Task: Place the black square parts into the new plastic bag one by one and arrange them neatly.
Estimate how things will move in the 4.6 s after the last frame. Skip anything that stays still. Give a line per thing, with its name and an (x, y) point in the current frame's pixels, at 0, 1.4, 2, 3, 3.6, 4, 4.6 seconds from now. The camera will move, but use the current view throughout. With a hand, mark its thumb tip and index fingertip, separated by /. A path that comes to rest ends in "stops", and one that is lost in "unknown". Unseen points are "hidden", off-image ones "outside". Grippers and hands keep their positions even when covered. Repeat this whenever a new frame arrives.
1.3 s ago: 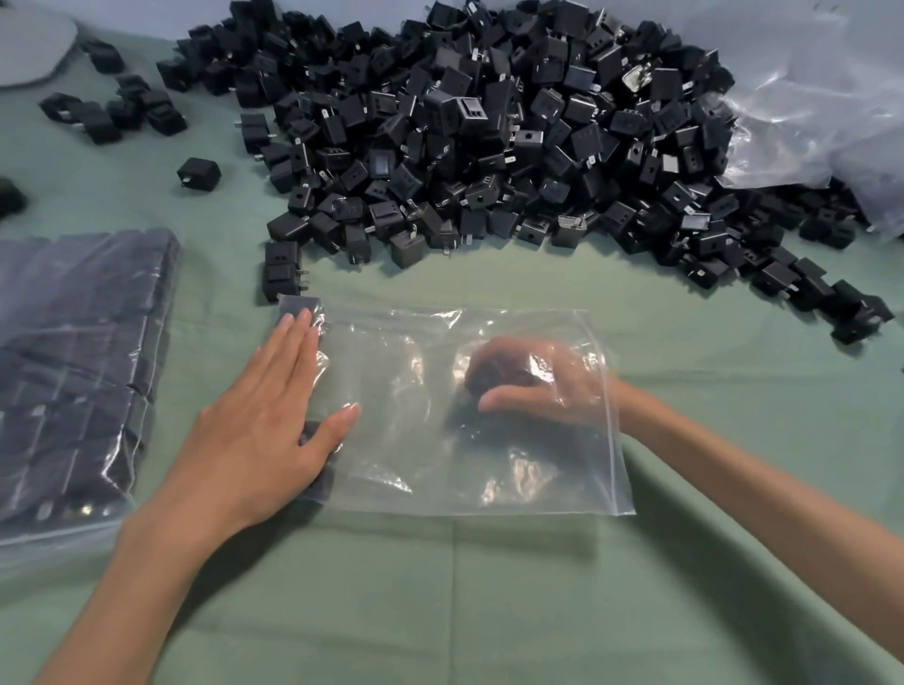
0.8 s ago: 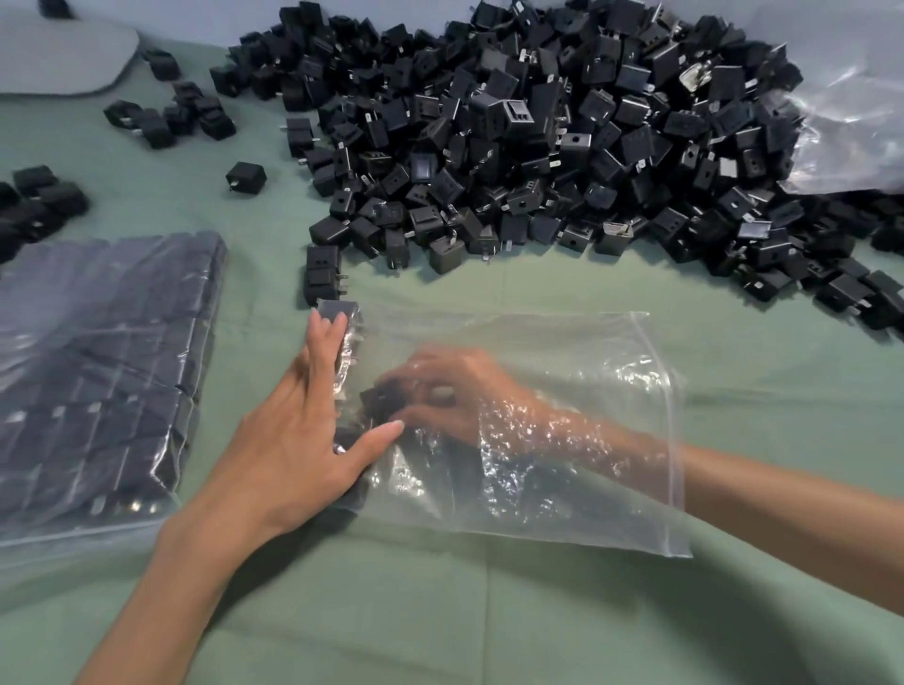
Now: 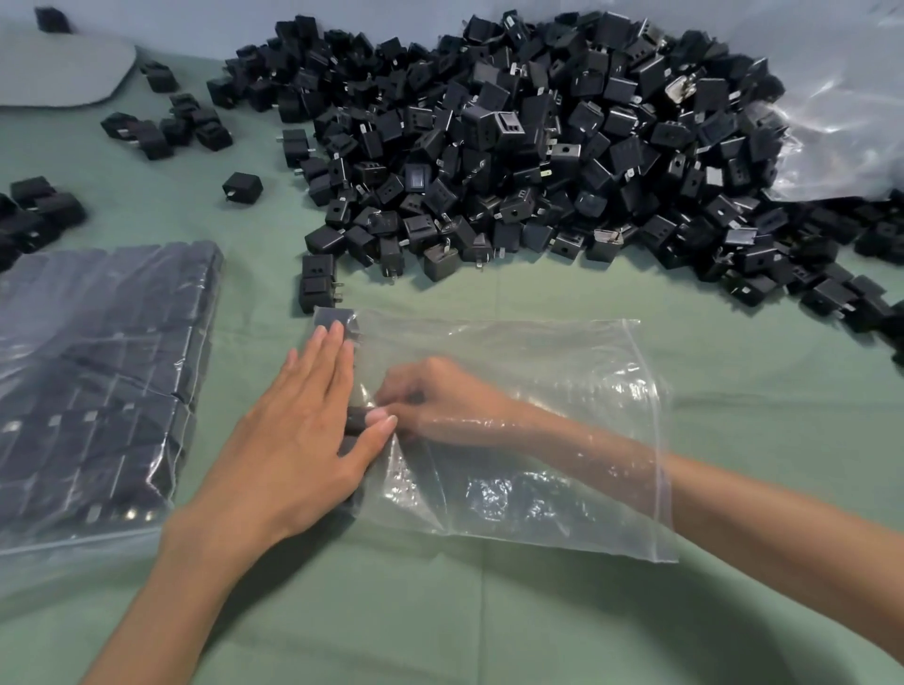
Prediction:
clear zip plastic bag: (487, 435) (489, 431) (497, 433) (472, 431) (467, 424) (464, 427) (483, 427)
black square charger plug: hidden (538, 410) (359, 393) (370, 391) (358, 394) stops
black square charger plug: hidden (765, 294) (765, 294) (765, 294) (766, 300) (684, 388) (420, 379)
left hand: (383, 413)/(342, 320) (392, 423)/(303, 307) (385, 414)/(311, 309) (392, 414)/(353, 322) (392, 418)/(340, 315) (352, 386)/(303, 289) (375, 406)/(312, 310)
right hand: (371, 409)/(369, 413) (527, 431)/(504, 386) (381, 390)/(353, 366) (392, 390)/(379, 388) (738, 310)/(758, 301) (678, 397)/(666, 383) (430, 396)/(411, 362)

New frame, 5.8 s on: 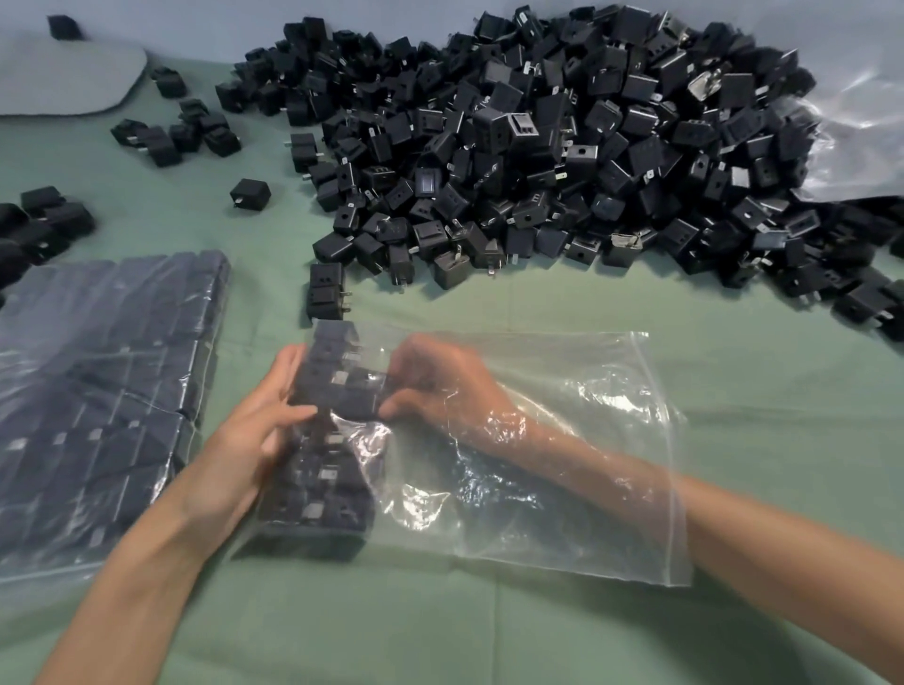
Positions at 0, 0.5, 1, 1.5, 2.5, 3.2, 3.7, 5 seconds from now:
black square charger plug: hidden hidden hidden (796, 285) (570, 419) (393, 352) (368, 355) (368, 353)
left hand: (316, 406)/(297, 337) (375, 403)/(365, 327) (392, 433)/(357, 334) (390, 427)/(381, 341) (390, 434)/(374, 340) (398, 434)/(389, 354) (391, 417)/(311, 314) (349, 328)/(351, 291)
right hand: (388, 396)/(389, 383) (381, 400)/(391, 388) (402, 379)/(389, 373) (770, 287)/(771, 282) (573, 436)/(530, 385) (418, 369)/(393, 349) (396, 371)/(383, 325) (697, 333)/(681, 337)

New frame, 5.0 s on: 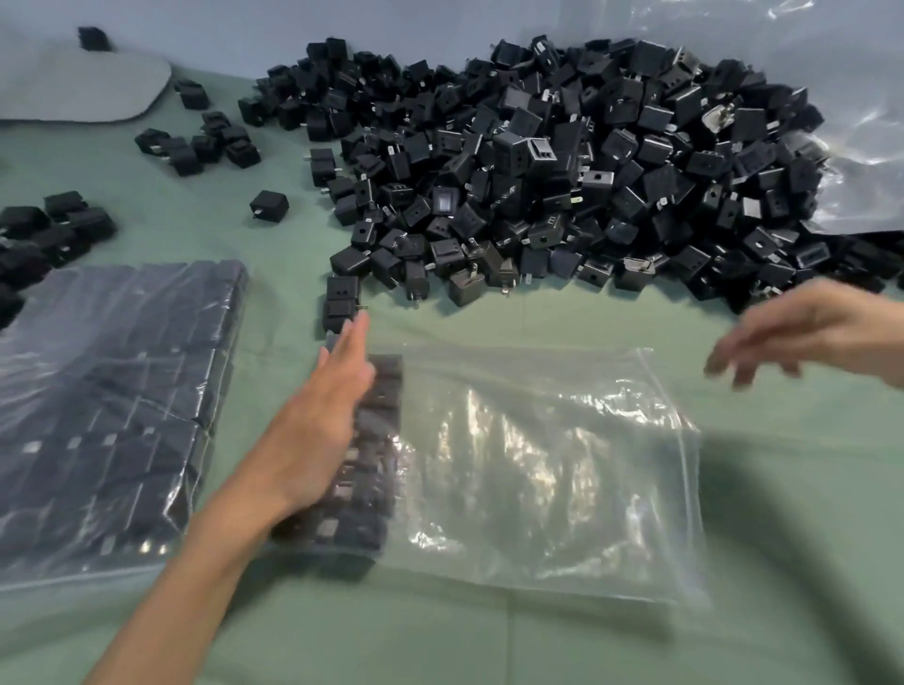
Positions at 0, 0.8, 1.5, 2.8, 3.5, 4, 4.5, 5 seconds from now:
clear zip plastic bag: (497, 469) (497, 469) (498, 467) (496, 452) (492, 456) (487, 454) (487, 448) (489, 460)
black square charger plug: hidden (672, 308) (649, 491) (407, 359) (402, 366) (421, 357) (415, 354) (406, 359)
left hand: (366, 342)/(368, 305) (270, 337)/(309, 293) (401, 456)/(344, 358) (407, 400)/(394, 355) (410, 403)/(400, 359) (415, 407)/(397, 359) (413, 382)/(401, 326) (428, 358)/(432, 348)
right hand: (711, 359)/(697, 363) (654, 310)/(666, 300) (646, 483)/(602, 473) (404, 420)/(401, 386) (439, 391)/(407, 338) (427, 368)/(426, 347) (393, 348)/(396, 316) (439, 388)/(425, 337)

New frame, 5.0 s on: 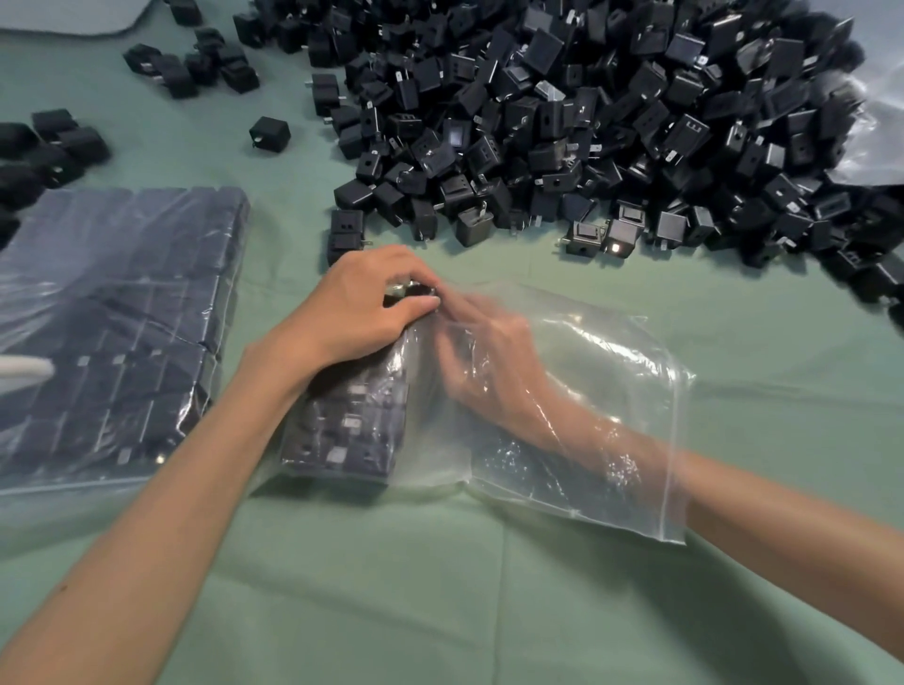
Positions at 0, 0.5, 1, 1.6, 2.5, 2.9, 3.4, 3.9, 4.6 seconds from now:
clear zip plastic bag: (492, 395) (493, 391) (489, 396) (483, 398) (473, 403) (470, 404) (469, 403) (486, 403) (483, 404)
black square charger plug: (412, 294) (412, 289) (398, 288) stops
black square charger plug: (621, 237) (621, 237) (621, 237) (621, 237) (621, 237) (621, 237) (621, 237) (621, 237) (702, 361)
left hand: (435, 294)/(439, 284) (436, 273)/(440, 276) (407, 308)/(381, 249) (352, 276)/(359, 243) (394, 408)/(317, 292) (414, 357)/(378, 253) (440, 342)/(435, 275) (455, 346)/(441, 274) (360, 318)/(369, 259)
right hand: (445, 324)/(433, 271) (464, 338)/(427, 285) (448, 347)/(422, 291) (391, 370)/(394, 346) (391, 415)/(402, 305) (409, 440)/(414, 331) (421, 469)/(412, 356) (593, 388)/(559, 366) (667, 324)/(653, 347)

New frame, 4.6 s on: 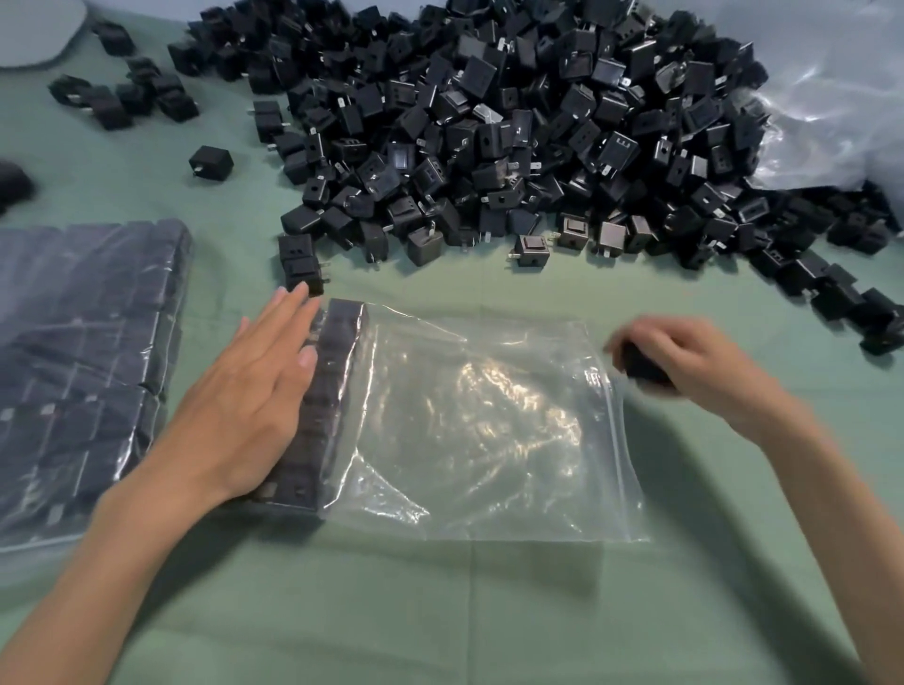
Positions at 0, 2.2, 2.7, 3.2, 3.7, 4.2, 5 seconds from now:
clear zip plastic bag: (441, 424) (424, 417) (439, 404) (455, 413) (456, 406) (457, 405) (470, 363)
black square charger plug: (646, 363) hidden hidden (397, 487) (387, 481) (387, 481) (406, 438)
black square charger plug: (531, 250) (531, 250) (531, 250) (531, 250) (531, 250) (532, 249) (576, 336)
left hand: (307, 348)/(315, 286) (612, 432)/(587, 460) (625, 390)/(596, 413) (470, 310)/(455, 320) (430, 333)/(408, 303) (415, 329)/(406, 309) (445, 295)/(442, 297)

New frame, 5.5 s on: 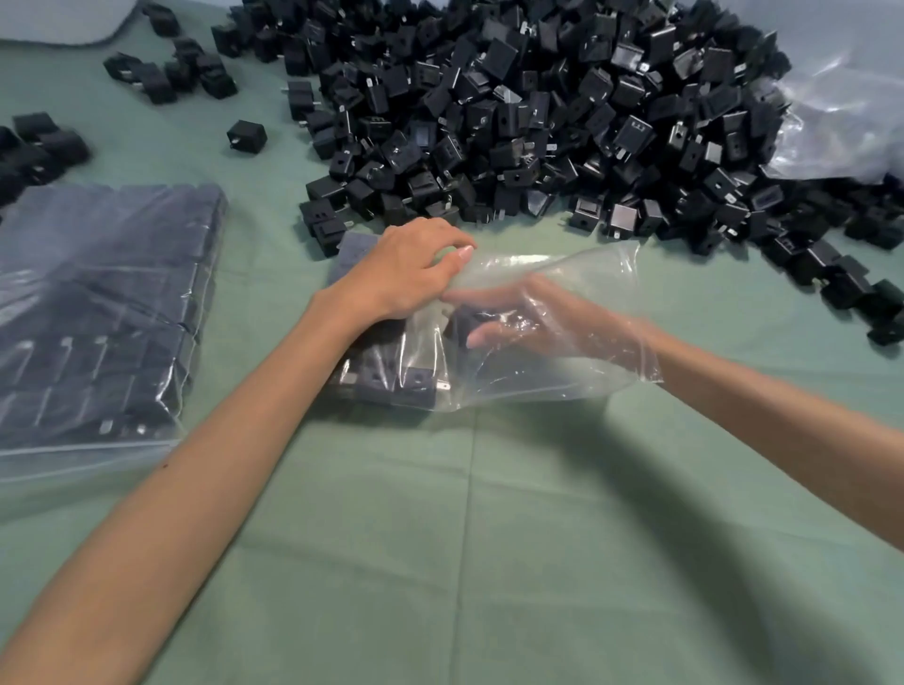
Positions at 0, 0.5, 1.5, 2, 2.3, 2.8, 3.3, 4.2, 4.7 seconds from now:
black square charger plug: (477, 325) (484, 333) (423, 362) stops
black square charger plug: (623, 219) (623, 219) (623, 219) (623, 219) (624, 225) (579, 328) (428, 332) stops
black square charger plug: (586, 213) (586, 213) (586, 213) (586, 213) (586, 213) (586, 213) (586, 213) (590, 210) (685, 311)
left hand: (465, 244)/(474, 242) (467, 243)/(464, 258) (468, 251)/(464, 255) (470, 254)/(466, 251) (467, 254)/(465, 250) (466, 244)/(467, 251) (465, 240)/(465, 257) (446, 210)/(471, 227) (412, 178)/(444, 202)
right hand: (464, 328)/(446, 298) (452, 361)/(442, 312) (442, 365)/(424, 360) (655, 214)/(645, 208) (607, 235)/(638, 219) (586, 346)/(559, 336) (447, 333)/(428, 312) (566, 221)/(577, 196) (641, 333)/(635, 322)

